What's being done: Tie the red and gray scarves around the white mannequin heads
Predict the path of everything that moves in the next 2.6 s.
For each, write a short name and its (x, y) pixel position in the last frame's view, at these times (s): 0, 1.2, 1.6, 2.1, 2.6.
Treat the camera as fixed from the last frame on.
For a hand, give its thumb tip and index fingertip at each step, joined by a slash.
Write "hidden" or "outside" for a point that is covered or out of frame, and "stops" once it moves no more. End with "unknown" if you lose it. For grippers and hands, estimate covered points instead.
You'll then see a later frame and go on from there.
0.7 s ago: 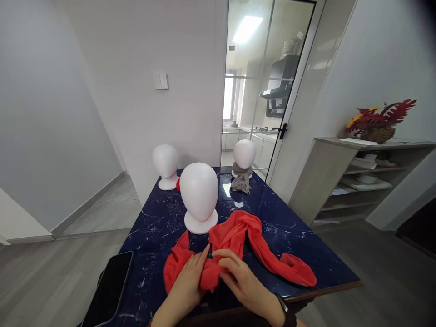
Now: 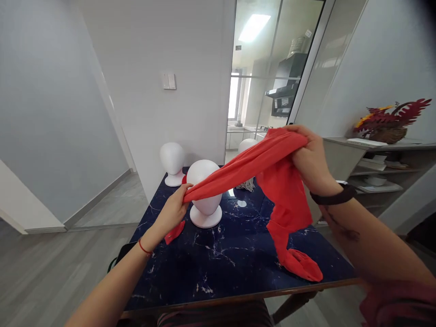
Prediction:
red scarf: (276, 168) (231, 209) (229, 208) (227, 214) (226, 228)
left hand: (185, 200)/(193, 185) (190, 220)/(190, 216) (201, 216)/(194, 213) (206, 214)/(194, 205) (208, 218)/(199, 209)
right hand: (285, 150)/(274, 137) (229, 208)/(226, 207) (223, 221)/(221, 212) (211, 234)/(210, 227) (202, 254)/(198, 240)

